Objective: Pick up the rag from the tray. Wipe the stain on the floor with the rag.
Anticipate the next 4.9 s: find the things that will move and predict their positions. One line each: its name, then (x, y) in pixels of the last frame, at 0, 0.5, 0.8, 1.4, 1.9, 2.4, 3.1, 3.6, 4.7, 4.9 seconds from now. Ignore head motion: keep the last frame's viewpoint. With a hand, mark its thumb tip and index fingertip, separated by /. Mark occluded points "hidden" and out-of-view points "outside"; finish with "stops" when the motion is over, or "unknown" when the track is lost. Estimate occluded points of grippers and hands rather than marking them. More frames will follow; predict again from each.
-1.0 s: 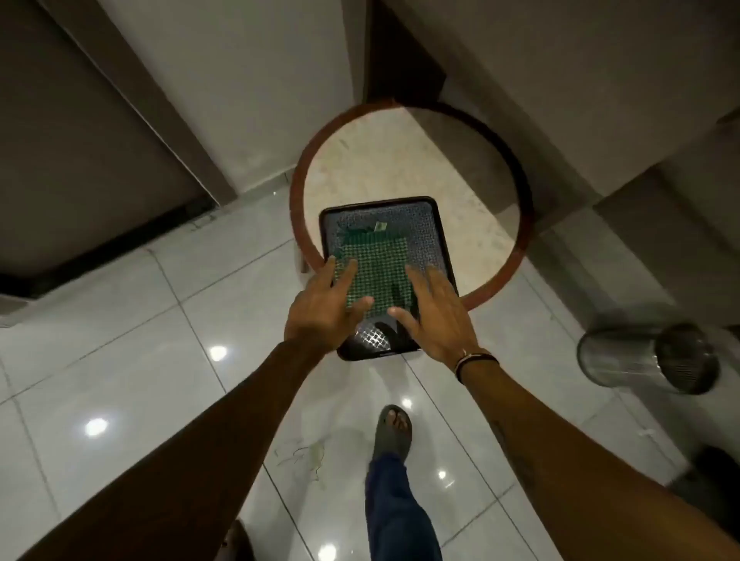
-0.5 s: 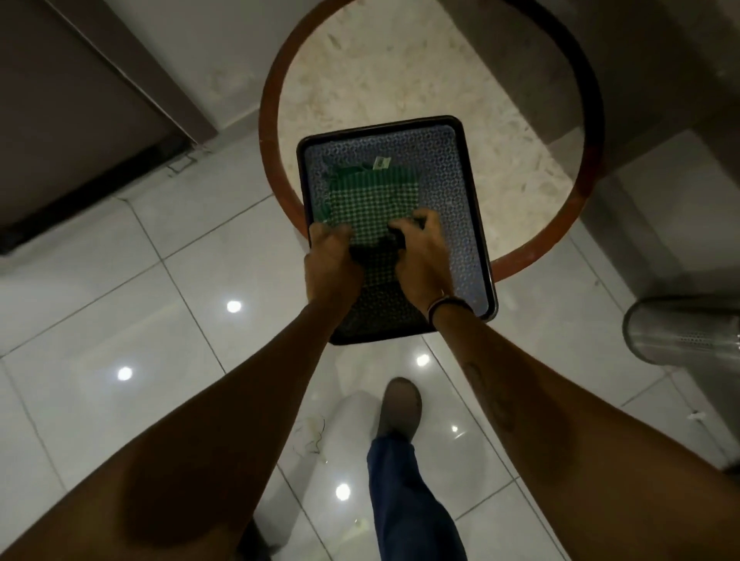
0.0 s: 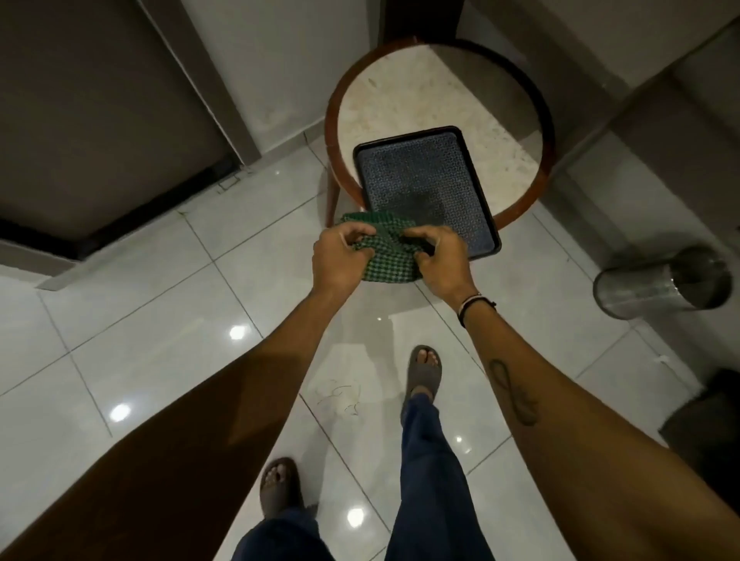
green checkered rag: (384, 246) (283, 453) (292, 486) (326, 475) (344, 457) (369, 466) (381, 439) (388, 410) (321, 387) (360, 387)
left hand: (368, 254)/(372, 234) (267, 463)/(268, 441) (274, 497)/(280, 479) (307, 487)/(313, 476) (316, 443)/(309, 418) (317, 441)/(313, 416) (314, 439)/(310, 416) (302, 417)/(291, 394) (296, 414)/(290, 392) (296, 414)/(289, 392)
right hand: (422, 261)/(408, 241) (334, 421)/(340, 404) (315, 478)/(317, 461) (341, 480)/(342, 464) (336, 450)/(350, 429) (355, 464)/(372, 445) (378, 425)/(401, 427) (382, 398)/(402, 393) (309, 386)/(318, 366) (351, 381)/(370, 369)

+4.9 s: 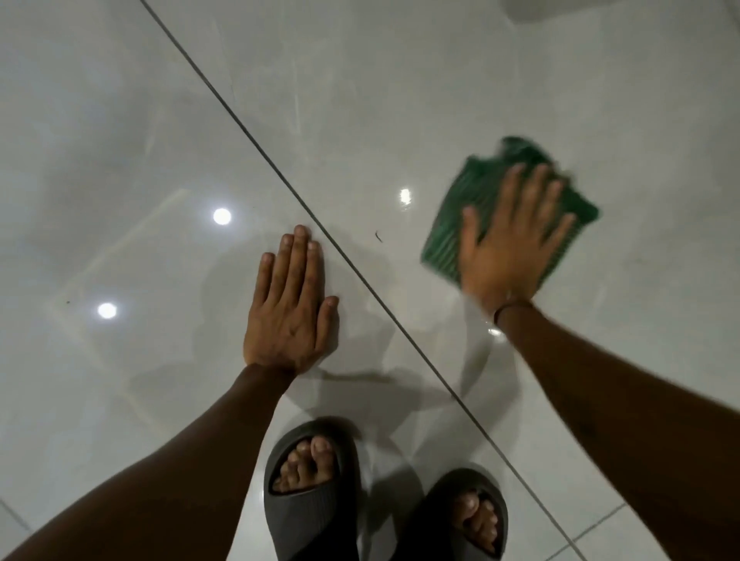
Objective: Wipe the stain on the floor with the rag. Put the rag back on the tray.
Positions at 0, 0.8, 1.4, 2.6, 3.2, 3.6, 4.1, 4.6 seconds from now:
green checkered rag: (506, 217) (458, 151) (445, 212) (531, 207) (521, 179) (419, 290) (430, 285) hidden
left hand: (328, 293)/(306, 240) (331, 294)/(309, 241) (329, 294)/(306, 241) (331, 295)/(308, 242) (333, 294)/(312, 240) (336, 297)/(313, 244) (404, 290)/(406, 293) unknown
right hand: (475, 203)/(531, 167) (414, 136)/(474, 96) (398, 208)/(437, 153) (491, 186)/(545, 152) (478, 166)/(528, 124) (385, 304)/(402, 244) (451, 311)/(451, 293) unknown

